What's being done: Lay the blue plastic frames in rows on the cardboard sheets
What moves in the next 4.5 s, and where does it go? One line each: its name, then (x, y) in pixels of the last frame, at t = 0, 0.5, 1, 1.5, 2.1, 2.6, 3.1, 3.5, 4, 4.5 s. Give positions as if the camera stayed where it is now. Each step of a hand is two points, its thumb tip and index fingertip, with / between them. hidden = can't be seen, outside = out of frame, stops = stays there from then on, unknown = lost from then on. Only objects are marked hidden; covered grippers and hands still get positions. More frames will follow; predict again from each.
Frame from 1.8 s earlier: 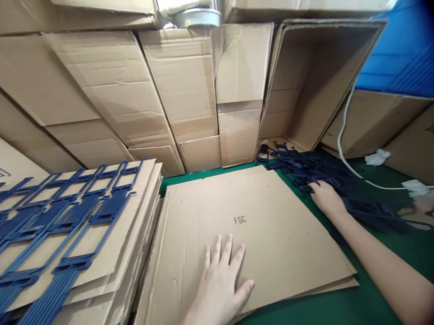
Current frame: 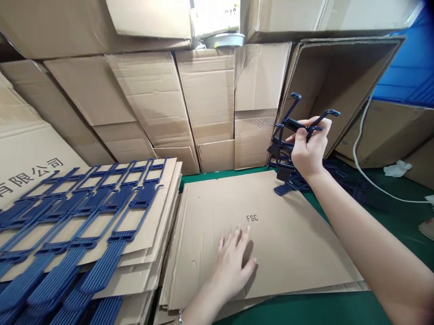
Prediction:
blue plastic frame: hidden (226, 199) (221, 206) (207, 207) (193, 205) (203, 205) (202, 206) (200, 204) (199, 206) (198, 210)
blue plastic frame: (298, 140) (237, 205) (230, 209) (260, 190) (245, 214) (234, 214) (226, 211) (220, 206) stops
left hand: (253, 258)/(247, 228) (219, 224)/(228, 218) (224, 222)/(225, 220) (210, 227)/(208, 216) (205, 226)/(198, 213) (211, 230)/(209, 216) (209, 232)/(206, 217) (210, 229)/(204, 214) (205, 234)/(204, 217) (213, 234)/(225, 223)
right hand: (302, 129)/(303, 121) (240, 170)/(240, 168) (228, 219)/(227, 231) (266, 204)/(267, 190) (259, 241)/(250, 218) (235, 249)/(234, 224) (230, 244)/(225, 223) (217, 236)/(216, 218) (219, 236)/(214, 220) (300, 187)/(289, 177)

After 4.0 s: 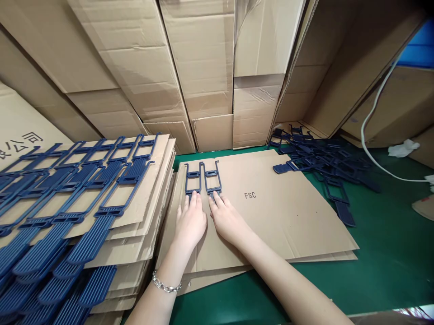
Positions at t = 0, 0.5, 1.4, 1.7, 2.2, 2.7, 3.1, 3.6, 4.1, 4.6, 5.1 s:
blue plastic frame: (293, 165) (291, 164) (241, 206) (241, 207) (255, 209) (253, 210) (252, 211) (251, 214) (254, 213) (216, 199) (216, 201)
bunch of blue plastic frames: hidden hidden hidden hidden (317, 158) (309, 156) (317, 146) (328, 141) (336, 115) (256, 187) (234, 210)
left hand: (200, 211)/(198, 195) (207, 211)/(219, 200) (253, 245)/(263, 238) (257, 252)/(260, 244) (255, 243)/(255, 248) (254, 242)/(258, 243) (246, 236)/(252, 226) (250, 237)/(239, 211) (241, 231)/(238, 230) (225, 207)/(231, 207) (237, 215)/(232, 199)
right hand: (213, 212)/(209, 198) (299, 166)/(288, 156) (260, 191)/(250, 187) (314, 168)/(336, 151) (316, 164)/(319, 156) (308, 156)/(303, 154) (313, 144)/(309, 144) (333, 133)/(330, 132) (348, 126)/(355, 122) (255, 184)/(254, 171) (239, 208)/(231, 198)

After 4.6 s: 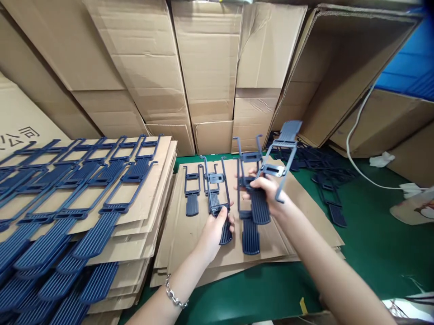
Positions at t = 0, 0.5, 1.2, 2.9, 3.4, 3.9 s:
bunch of blue plastic frames: (256, 188) (234, 209) (207, 200) hidden (209, 203) (216, 210)
tangled bunch of blue plastic frames: hidden hidden (327, 184) (317, 165) (318, 167) (330, 168)
left hand: (226, 206)/(231, 207) (238, 214)/(232, 199) (212, 206)/(219, 198) unknown
right hand: (255, 185)/(255, 173) (239, 208)/(232, 198) (252, 229)/(250, 230) (307, 159)/(328, 154) (313, 169)/(327, 159) (324, 169)/(327, 153)

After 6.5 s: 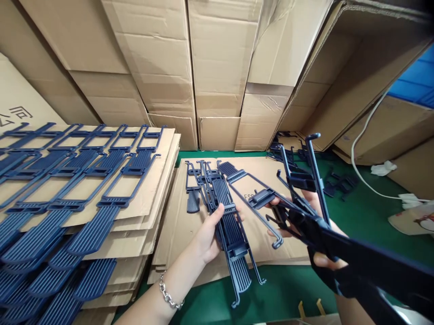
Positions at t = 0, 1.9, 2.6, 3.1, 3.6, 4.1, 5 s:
bunch of blue plastic frames: (227, 221) (221, 221) stops
tangled bunch of blue plastic frames: (309, 221) (301, 215) hidden hidden hidden hidden hidden
blue plastic frame: hidden hidden hidden (258, 187) (252, 187) (243, 186) (238, 184)
blue plastic frame: hidden (302, 224) (311, 213) (321, 201) stops
blue plastic frame: hidden (290, 211) (299, 200) (307, 189) stops
blue plastic frame: (252, 197) (231, 222) (231, 223) (224, 222) stops
left hand: (223, 205)/(237, 211) (220, 211)/(230, 205) (220, 212)/(232, 205) (213, 209)/(227, 203) (208, 212)/(225, 206) (208, 211)/(224, 204) (213, 210)/(228, 205)
right hand: (319, 268)/(294, 188) (304, 215)/(299, 186) unknown

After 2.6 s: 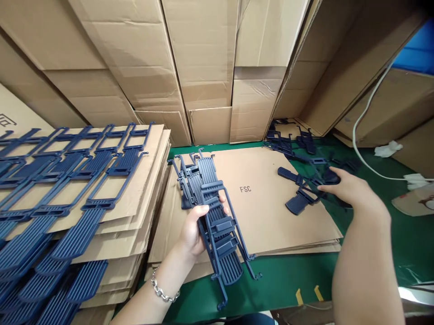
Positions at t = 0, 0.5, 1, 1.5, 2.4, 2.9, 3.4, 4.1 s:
blue plastic frame: hidden (249, 179) (242, 180) (232, 180) (227, 179) stops
blue plastic frame: (304, 203) (312, 190) (312, 190) (312, 190) (312, 190) (304, 197) (302, 191) (303, 193)
blue plastic frame: (292, 190) (300, 178) (300, 178) (300, 178) (300, 178) (300, 178) (290, 180) (288, 177)
blue plastic frame: (221, 218) (213, 218) (208, 221) (207, 218) (211, 219) (213, 220) stops
left hand: (210, 208)/(223, 200) (201, 206)/(217, 198) (194, 209)/(213, 201) (195, 208)/(213, 200) (200, 207)/(217, 200) (202, 207)/(218, 200) stops

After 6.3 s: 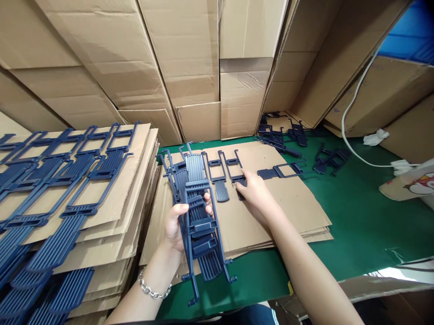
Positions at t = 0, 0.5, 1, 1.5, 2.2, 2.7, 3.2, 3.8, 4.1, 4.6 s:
bunch of blue plastic frames: (199, 217) (201, 218) (202, 217) (201, 216) (202, 216) (202, 215) (201, 216) (209, 227) (206, 231) (205, 230)
blue plastic frame: (279, 171) (285, 168) (293, 162) (296, 148) (258, 162) (251, 165) (252, 168) stops
blue plastic frame: (202, 220) (203, 221) (204, 220) (204, 218) (205, 219) (204, 218) (204, 217) (213, 228) (228, 223) (285, 171)
left hand: (190, 208)/(207, 198) (192, 209)/(209, 198) (194, 207)/(209, 198) (193, 207)/(209, 197) (193, 207)/(209, 198) (194, 205)/(209, 197) (192, 202)/(207, 195) (206, 213)/(225, 213) (203, 208)/(222, 212) (202, 208)/(219, 209)
right hand: (241, 182)/(243, 170) (258, 178)/(266, 175) (285, 177)/(285, 170) (294, 173)/(292, 161) (262, 183)/(260, 173) (258, 187)/(254, 178) (263, 191)/(257, 182) (237, 182)/(219, 173) (241, 180)/(229, 173) (290, 180)/(290, 182)

